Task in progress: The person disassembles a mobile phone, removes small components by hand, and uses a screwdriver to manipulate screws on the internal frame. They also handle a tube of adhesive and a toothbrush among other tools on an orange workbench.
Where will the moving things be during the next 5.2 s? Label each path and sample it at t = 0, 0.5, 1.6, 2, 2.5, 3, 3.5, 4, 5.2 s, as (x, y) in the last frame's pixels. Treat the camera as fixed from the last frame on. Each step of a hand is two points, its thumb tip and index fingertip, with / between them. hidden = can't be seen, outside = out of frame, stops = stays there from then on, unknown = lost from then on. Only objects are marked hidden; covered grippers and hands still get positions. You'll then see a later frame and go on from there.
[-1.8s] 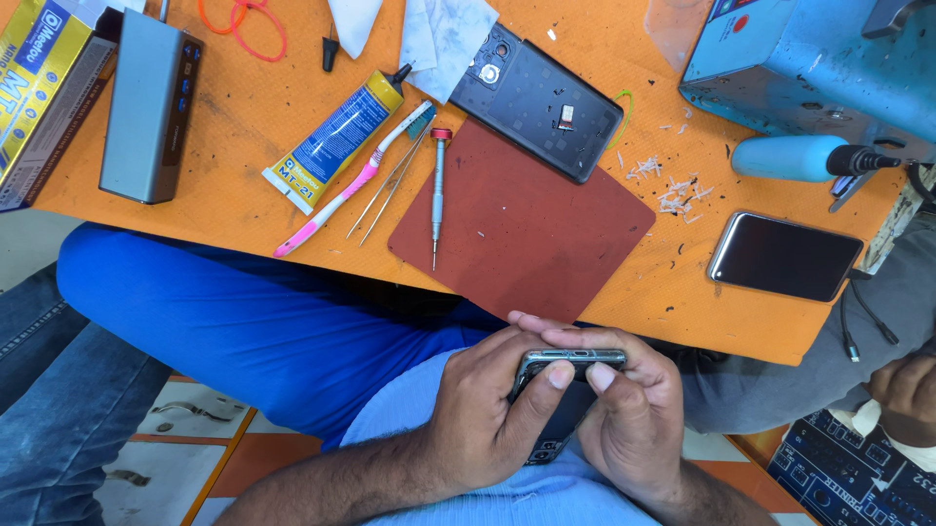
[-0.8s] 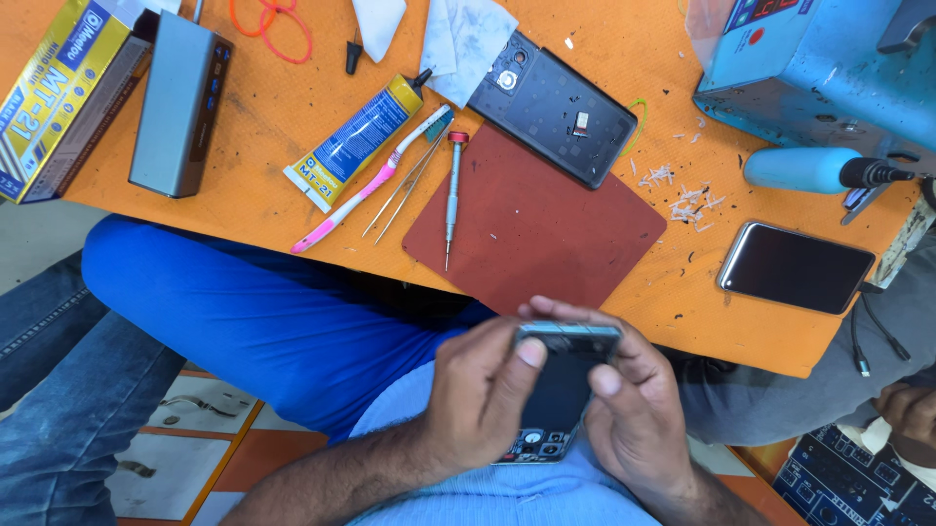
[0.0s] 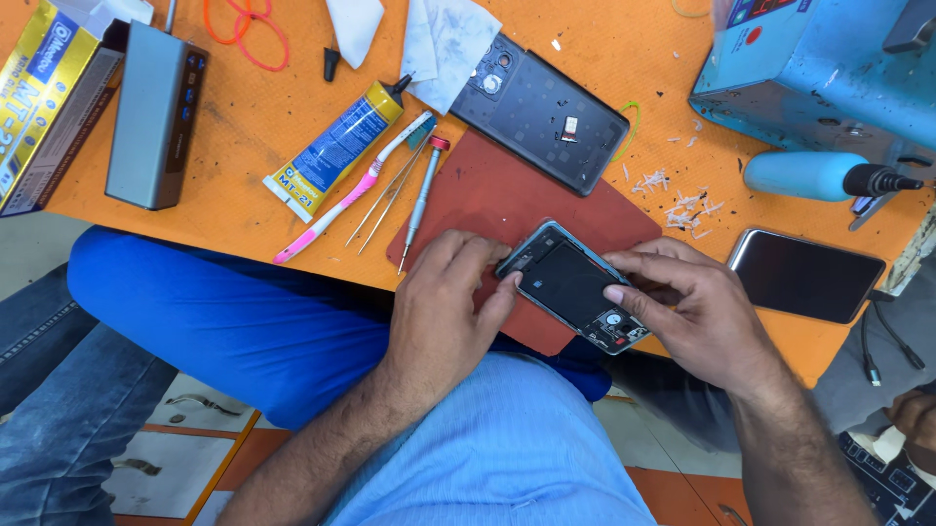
opened smartphone with exposed internals: (576, 288) (577, 278) (571, 264) (576, 267) (580, 270) (585, 275) stops
gray precision screwdriver with red cap: (421, 202) (421, 202) (431, 175) (455, 190) (585, 101) (545, 143) (523, 180) (548, 203) (611, 225)
left hand: (510, 280)/(504, 251) (511, 290)/(526, 247) (437, 203)/(420, 127) (468, 207)/(431, 161) (587, 141)/(571, 40) (557, 185)/(505, 94) (538, 215)/(488, 124) (556, 228)/(568, 179) (579, 251)/(631, 221)
right hand: (611, 294)/(602, 262) (604, 283)/(609, 245) (553, 293)/(532, 246) (550, 297)/(533, 245) (550, 297)/(535, 250) (550, 300)/(537, 252) (549, 300)/(536, 253) (550, 306)/(539, 262) (546, 300)/(538, 266)

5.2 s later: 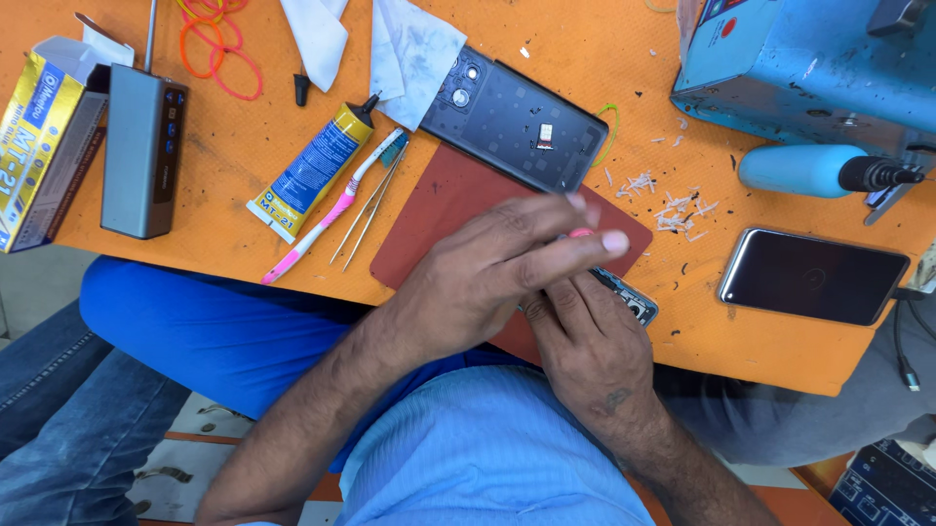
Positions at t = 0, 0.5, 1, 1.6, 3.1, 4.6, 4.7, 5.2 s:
gray precision screwdriver with red cap: (576, 238) (567, 262) (454, 81) (469, 81) (485, 277) (539, 288) (542, 276) (544, 269)
left hand: (558, 263)/(597, 233) (568, 269)/(619, 274) (498, 122)/(402, 38) (506, 113)/(413, 18) (501, 290)/(494, 274) (522, 309)/(565, 300) (521, 303)/(562, 290) (523, 301)/(564, 277)
right hand: (537, 310)/(526, 276) (539, 311)/(532, 278) (537, 310)/(516, 261) (538, 310)/(515, 263) (543, 311)/(525, 268) (544, 310)/(536, 276) (544, 310)/(531, 276) (541, 331)/(522, 299)

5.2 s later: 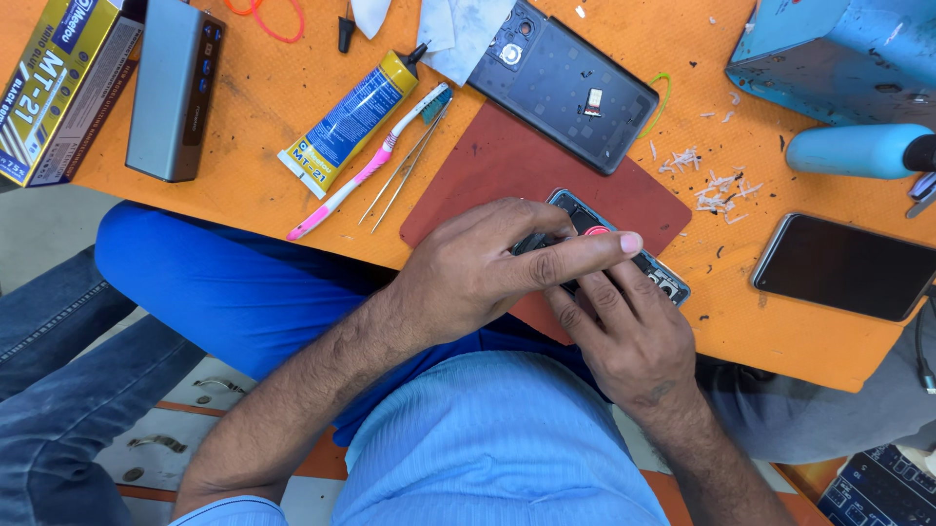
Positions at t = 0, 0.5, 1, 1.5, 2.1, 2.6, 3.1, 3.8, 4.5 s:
gray precision screwdriver with red cap: (591, 234) (585, 236) (606, 218) (455, 224) (482, 312) (477, 312) (489, 323) (466, 295) (534, 248)
left hand: (561, 270)/(617, 240) (557, 280)/(606, 244) (572, 261)/(620, 226) (485, 243)/(422, 176) (522, 295)/(511, 278) (524, 291)/(509, 278) (528, 298)/(516, 285) (516, 281)/(496, 267) (552, 254)/(521, 210)
right hand: (569, 306)/(553, 273) (574, 303)/(555, 276) (576, 287)/(563, 260) (560, 285)/(564, 264) (561, 283)/(568, 265) (562, 286)/(569, 268) (564, 286)/(569, 269) stops

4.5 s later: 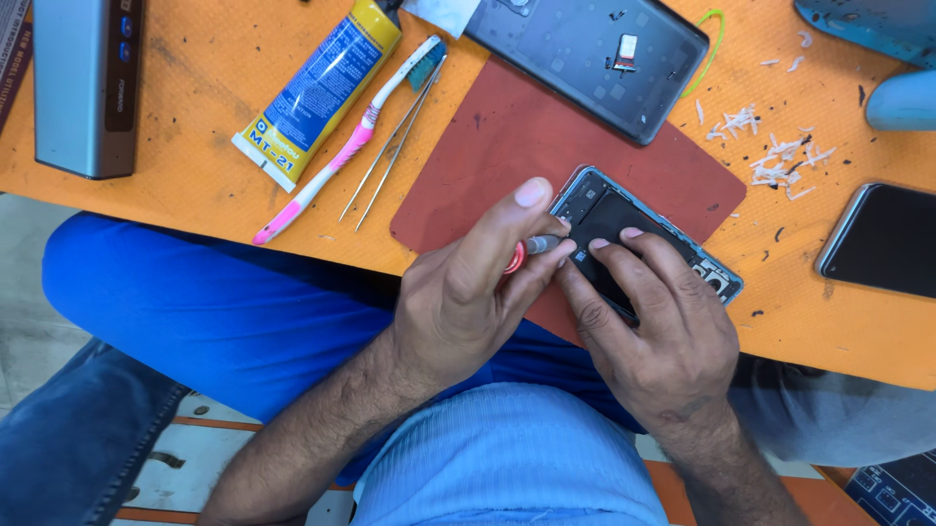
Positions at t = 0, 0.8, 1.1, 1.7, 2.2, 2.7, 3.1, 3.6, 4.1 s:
opened smartphone with exposed internals: (638, 253) (645, 253) (642, 246) (634, 260) (624, 259) (620, 269) (609, 297) (598, 386) (628, 408)
gray precision screwdriver with red cap: (537, 245) hidden hidden hidden (488, 168) (450, 164) stops
left hand: (559, 250)/(518, 198) (639, 299)/(646, 273) (632, 300)/(636, 268) (545, 252)/(546, 229) (460, 231)/(468, 201) (521, 333)/(546, 299) (553, 346)/(528, 290) (596, 421)/(586, 380) (620, 456)/(605, 403)
right hand: (582, 291)/(566, 262) (586, 297)/(604, 274) (585, 299)/(600, 273) (572, 298)/(562, 262) (622, 324)/(739, 212) (618, 326)/(680, 252) (634, 329)/(623, 312) (670, 423)/(660, 325) (643, 411)/(615, 388)

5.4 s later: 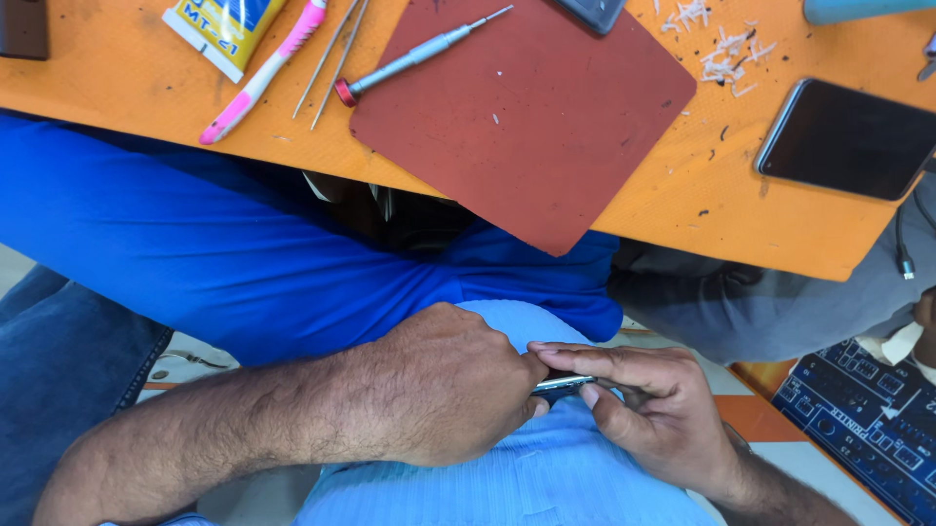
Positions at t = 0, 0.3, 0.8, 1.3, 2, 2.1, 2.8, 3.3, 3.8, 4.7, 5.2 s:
opened smartphone with exposed internals: (562, 386) (563, 391) (564, 387) (561, 236) (611, 149) (611, 144) (621, 140) (630, 115) (624, 126) stops
gray precision screwdriver with red cap: (423, 53) (423, 53) (423, 53) (423, 53) (423, 53) (435, 27) (452, 57) (487, 22) outside (454, 107) (468, 111)
left hand: (530, 425)/(481, 410) (523, 422)/(482, 414) (534, 416)/(511, 393) (562, 235)/(573, 216) (436, 119)/(422, 73) (426, 89)/(423, 38) (411, 98)/(428, 30) (520, 28)/outside outside (503, 131)/outside (512, 134)/(436, 1)
right hand: (586, 391)/(553, 359) (585, 398)/(555, 365) (600, 396)/(569, 344) (615, 267)/(593, 235) (647, 151)/(648, 113) (646, 148)/(657, 105) (646, 148)/(676, 89) (566, 160)/(582, 103) (562, 174)/(576, 113) (566, 176)/(581, 117) (563, 181)/(583, 121)

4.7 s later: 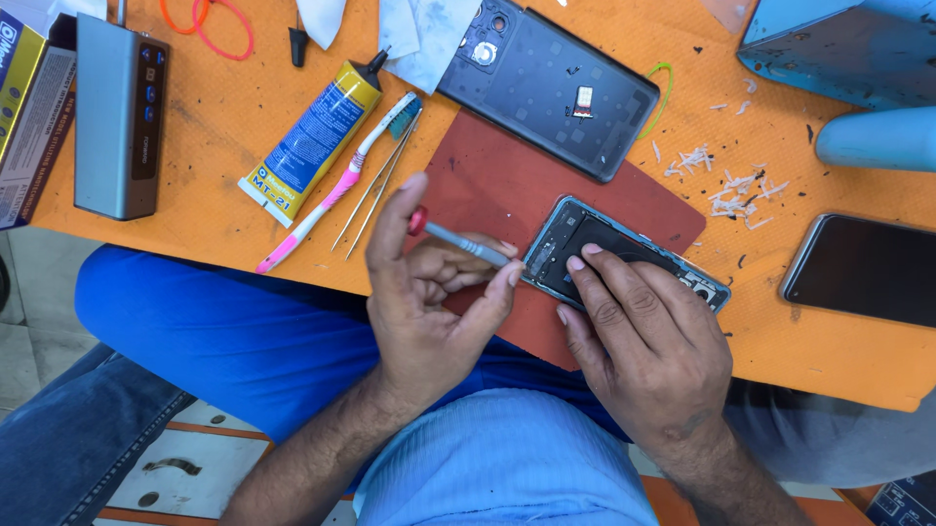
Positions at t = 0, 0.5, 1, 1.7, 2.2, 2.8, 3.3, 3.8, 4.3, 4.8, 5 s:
gray precision screwdriver with red cap: (468, 245) (479, 250) (553, 328) (558, 319) (560, 317) (554, 310) (564, 331) (552, 304) (553, 322) (510, 6) (514, 6)
left hand: (507, 273)/(414, 185) (515, 274)/(438, 200) (569, 344)/(610, 371) (565, 349)/(612, 336) (568, 341)/(624, 338) (557, 327)/(627, 353) (568, 355)/(631, 388) (547, 323)/(611, 352) (548, 330)/(591, 349) (538, 39)/outside (540, 42)/outside
right hand: (568, 306)/(577, 262) (565, 312)/(579, 266) (560, 327)/(571, 275) (555, 329)/(574, 277) (553, 326)/(573, 276) (551, 338)/(565, 291) (541, 341)/(565, 297) (544, 339)/(563, 289) (543, 340)/(559, 287) (535, 340)/(553, 281) (535, 341)/(553, 282)

